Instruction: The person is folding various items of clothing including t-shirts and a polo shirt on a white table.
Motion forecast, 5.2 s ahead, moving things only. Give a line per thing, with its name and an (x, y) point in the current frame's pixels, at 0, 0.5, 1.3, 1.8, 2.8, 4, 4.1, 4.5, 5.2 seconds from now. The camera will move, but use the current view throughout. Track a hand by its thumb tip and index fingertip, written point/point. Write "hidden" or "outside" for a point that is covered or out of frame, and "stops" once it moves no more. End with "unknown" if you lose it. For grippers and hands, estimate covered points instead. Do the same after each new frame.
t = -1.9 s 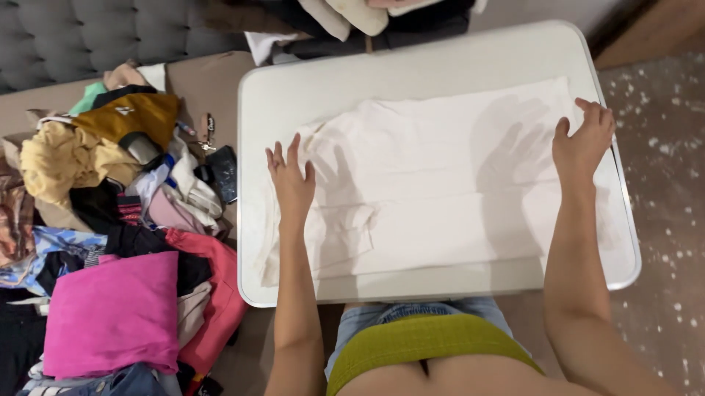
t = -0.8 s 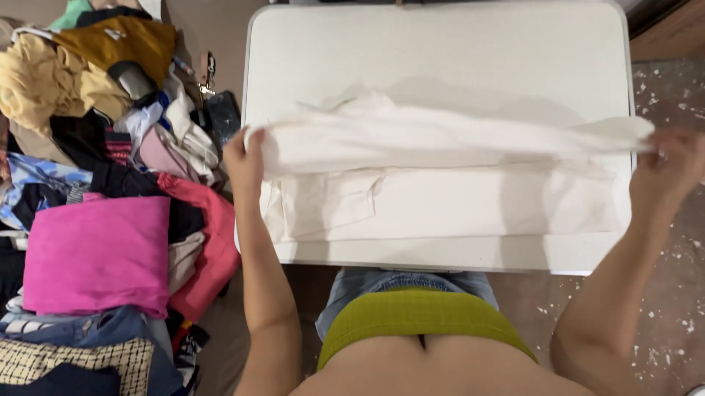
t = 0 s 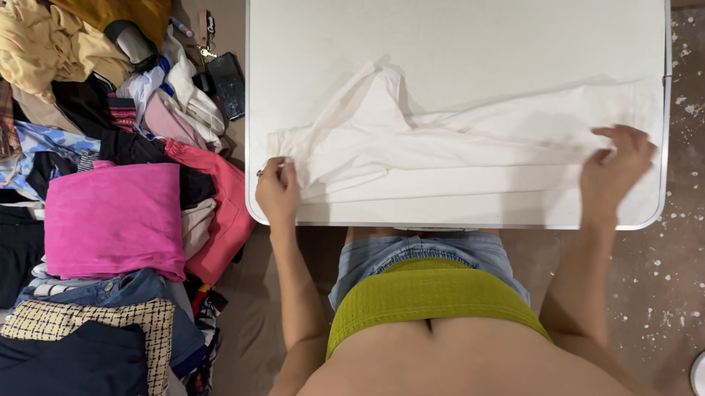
white t-shirt: (457, 152) (460, 148) (457, 152) (463, 154) (454, 155) (460, 148) (461, 150) (480, 153) (472, 149)
left hand: (291, 159)/(287, 162) (282, 138)/(285, 150) (314, 153)/(305, 163) (328, 131)/(315, 97) (283, 152)/(273, 154) (299, 152)/(288, 153) (295, 152)/(276, 142) (378, 142)/(359, 118) (370, 134)/(341, 111)
right hand: (603, 164)/(583, 144) (397, 121)/(397, 111) (383, 150)/(395, 124) (389, 131)/(410, 91) (384, 162)/(379, 144) (378, 157)/(374, 148) (381, 159)/(376, 151) (420, 141)/(424, 113) (608, 130)/(640, 115)

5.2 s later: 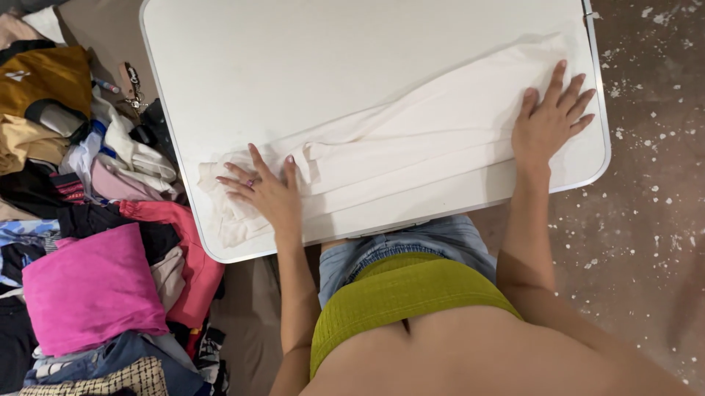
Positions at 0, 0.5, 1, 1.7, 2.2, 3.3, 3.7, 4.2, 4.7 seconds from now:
white t-shirt: (397, 145) (400, 141) (400, 142) (315, 170) (279, 189) (299, 183) (291, 190) (365, 230) (390, 144)
left hand: (290, 159)/(252, 146) (393, 130)/(366, 101) (387, 135)/(367, 108) (218, 199)/(248, 179) (214, 211)/(192, 197) (251, 179)/(232, 161) (247, 184)/(234, 165) (319, 191)/(314, 163) (307, 124)/(316, 116)
right hand: (530, 89)/(561, 63) (529, 88)/(562, 60) (544, 107)/(587, 66) (245, 245)/(225, 211) (296, 238)/(285, 211) (340, 152)/(347, 120) (335, 161)/(351, 96) (373, 240)/(334, 165) (376, 269)/(331, 251)

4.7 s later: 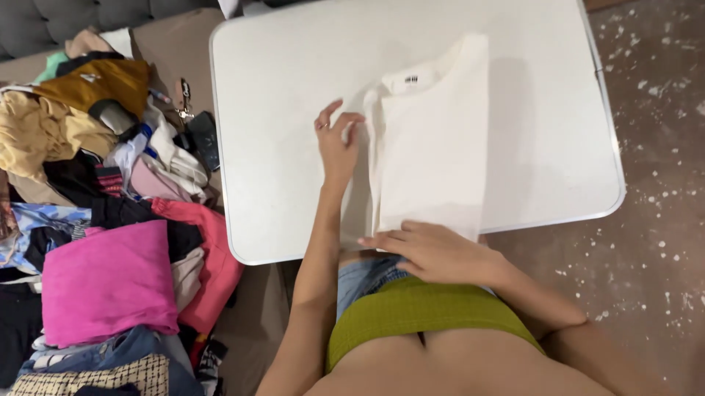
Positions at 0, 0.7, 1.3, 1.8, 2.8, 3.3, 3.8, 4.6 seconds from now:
white t-shirt: (427, 148) (430, 160) (426, 166) (432, 168) (311, 197) (363, 203) (399, 96) (432, 126)
left hand: (353, 129)/(363, 122) (390, 115)/(388, 121) (398, 116)/(397, 101) (415, 88)/(418, 66) (120, 248)/(64, 246) (105, 236)/(100, 214) (167, 158)/(137, 153) (264, 178)/(257, 184)
right hand: (404, 259)/(365, 236) (404, 197)/(395, 174) (458, 119)/(481, 92) (444, 136)/(453, 99) (453, 172)/(436, 164) (661, 149)/(652, 146) outside/(684, 79) (557, 114)/(564, 116)

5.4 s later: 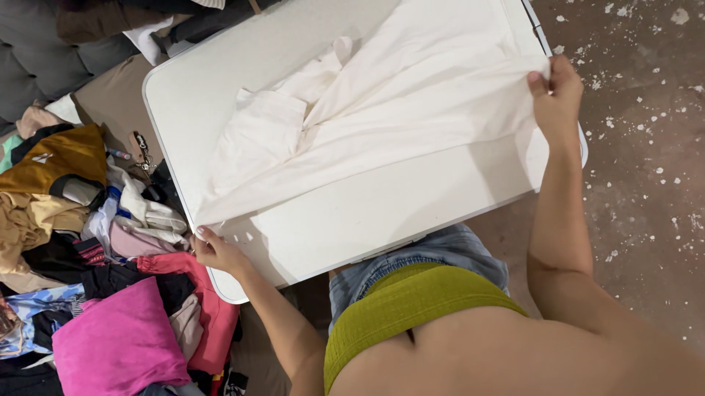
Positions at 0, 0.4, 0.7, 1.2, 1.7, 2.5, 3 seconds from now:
white t-shirt: (386, 110) (381, 111) (382, 109) (381, 112) (385, 115) (381, 118) (364, 157)
left hand: (200, 228)/(214, 228) (197, 224)/(209, 230) (198, 228)/(206, 230) (199, 231)/(208, 236) (197, 228)/(207, 235) (185, 237)/(199, 239) (83, 324)/(108, 310)
right hand: (528, 74)/(534, 72) (511, 110)/(533, 64) (517, 112)/(524, 77) (517, 78)/(529, 80) (539, 65)/(540, 73) (528, 115)/(547, 64) (654, 47)/(673, 19)

